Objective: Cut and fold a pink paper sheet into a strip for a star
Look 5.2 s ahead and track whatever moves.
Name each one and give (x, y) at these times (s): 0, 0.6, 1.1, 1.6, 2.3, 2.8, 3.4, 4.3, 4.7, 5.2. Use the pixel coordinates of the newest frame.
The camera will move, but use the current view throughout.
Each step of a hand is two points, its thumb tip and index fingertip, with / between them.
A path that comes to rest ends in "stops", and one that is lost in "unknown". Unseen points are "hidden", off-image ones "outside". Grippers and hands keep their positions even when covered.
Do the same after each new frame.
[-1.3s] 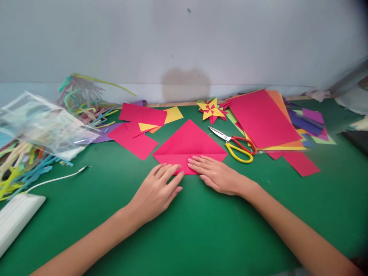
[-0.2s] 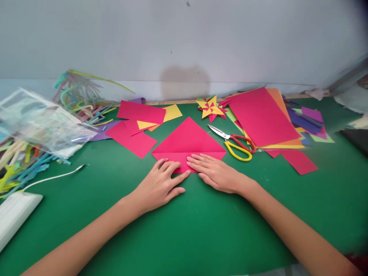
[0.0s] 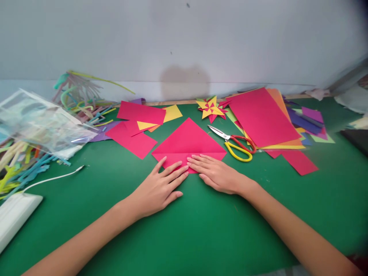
left hand: (182, 194)/(190, 174) (168, 201)/(176, 179) (184, 190)/(190, 175) (185, 186)/(191, 166) (185, 189)/(191, 169) (185, 191)/(191, 172) (184, 190)/(191, 171) (184, 192)/(192, 172) (176, 194)/(185, 174) (153, 179)/(163, 168)
right hand: (200, 176)/(187, 165) (201, 176)/(187, 164) (200, 176)/(187, 164) (200, 177)/(186, 164) (211, 180)/(195, 173) (221, 178)/(206, 174) (220, 180)/(207, 170) (201, 165)/(191, 149) (197, 163)/(189, 148) (197, 164)/(191, 145)

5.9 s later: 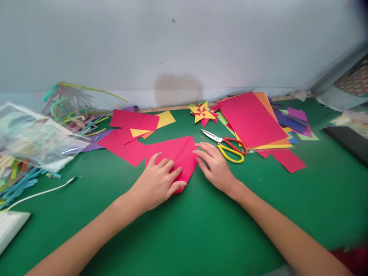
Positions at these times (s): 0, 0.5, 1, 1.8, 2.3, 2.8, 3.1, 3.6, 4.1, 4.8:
folded pink paper sheet: (174, 161) (178, 184) (185, 181) (185, 174) (183, 172) (181, 165) stops
left hand: (183, 182)/(183, 171) (183, 180)/(184, 166) (180, 174)/(188, 162) (183, 205)/(192, 185) (182, 202)/(185, 198) (182, 180)/(187, 168) (175, 170)/(182, 162) (179, 156)/(184, 157) (182, 159)/(184, 156) (182, 159)/(184, 156)
right hand: (200, 159)/(190, 153) (192, 182)/(185, 176) (193, 177)/(186, 170) (196, 173)/(185, 167) (197, 173)/(185, 167) (192, 201)/(180, 183) (190, 208)/(179, 181) (190, 203)/(178, 178) (191, 202)/(179, 178) (192, 201)/(181, 177)

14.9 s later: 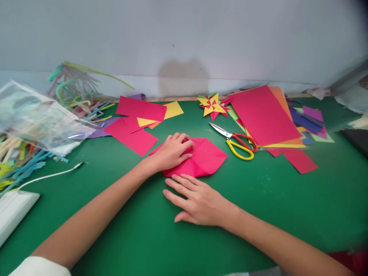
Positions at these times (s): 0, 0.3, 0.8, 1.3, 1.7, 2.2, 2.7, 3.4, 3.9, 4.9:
right hand: (174, 223)/(166, 191) (177, 206)/(178, 172) (184, 195)/(185, 168) (183, 194)/(187, 164) (184, 193)/(186, 163) (184, 193)/(186, 163) (187, 189)/(187, 164) (191, 188)/(188, 167) (194, 186)/(190, 168) (204, 203)/(195, 176)

